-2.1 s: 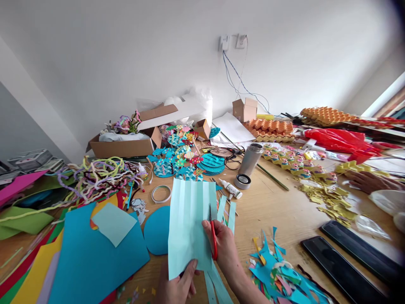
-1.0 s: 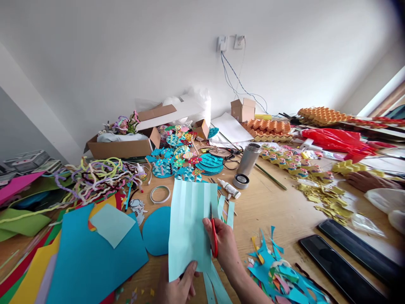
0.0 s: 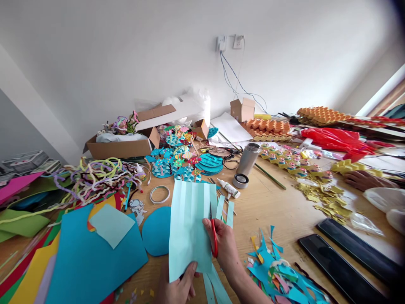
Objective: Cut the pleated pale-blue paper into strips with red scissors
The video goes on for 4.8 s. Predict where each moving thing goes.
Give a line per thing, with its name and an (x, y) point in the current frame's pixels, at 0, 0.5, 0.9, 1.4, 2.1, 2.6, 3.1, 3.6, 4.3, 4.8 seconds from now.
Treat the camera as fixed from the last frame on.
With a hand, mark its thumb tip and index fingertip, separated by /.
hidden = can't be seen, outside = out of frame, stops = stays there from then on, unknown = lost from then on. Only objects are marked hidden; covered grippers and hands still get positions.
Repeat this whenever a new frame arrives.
right hand: (204, 219)/(214, 235) (204, 218)/(215, 235) (206, 216)/(216, 233) (207, 216)/(217, 233) (207, 216)/(217, 233) (207, 216)/(217, 233) (208, 215)/(218, 233) (209, 214)/(219, 231) stops

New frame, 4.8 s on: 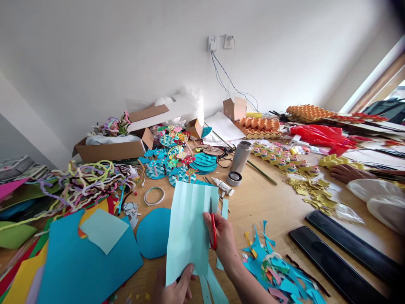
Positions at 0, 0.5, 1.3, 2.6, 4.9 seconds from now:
red-handled scissors: (213, 225) (215, 224) (216, 225) (218, 223) (222, 220)
right hand: (204, 212)/(213, 229) (206, 212)/(216, 228) (207, 212)/(217, 229) (209, 210)/(218, 227) (213, 207)/(221, 225)

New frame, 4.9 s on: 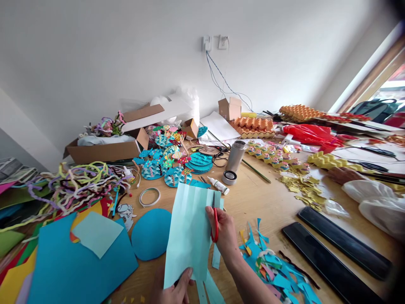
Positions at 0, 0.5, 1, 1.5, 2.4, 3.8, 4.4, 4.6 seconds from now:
pleated pale-blue paper sheet: (189, 233) (189, 233) (190, 233) (178, 225) (165, 219) (164, 231) (161, 236) (161, 235)
red-handled scissors: (216, 220) (216, 219) (217, 219) (235, 214) (205, 240) (204, 241) (201, 243) (200, 244)
right hand: (207, 206)/(215, 224) (208, 207)/(216, 224) (209, 206)/(216, 224) (232, 201)/(223, 210) (190, 238)/(190, 236) (190, 246)/(190, 242) (186, 247)/(186, 242) (185, 247)/(183, 238)

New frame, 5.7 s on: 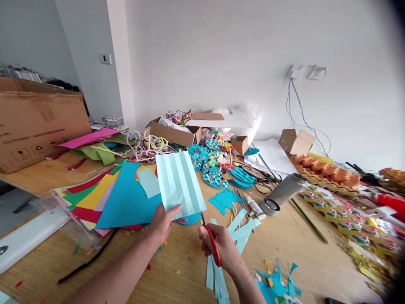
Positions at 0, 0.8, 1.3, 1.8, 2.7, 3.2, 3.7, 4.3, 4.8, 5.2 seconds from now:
pleated pale-blue paper sheet: (180, 185) (182, 187) (183, 188) (183, 188) (183, 189) (183, 188) (185, 189) stops
left hand: (183, 205)/(180, 194) (185, 207)/(184, 201) (186, 207)/(184, 201) (186, 206)/(184, 201) (186, 208)/(185, 202) (186, 207)/(184, 202) (187, 208)/(186, 203) stops

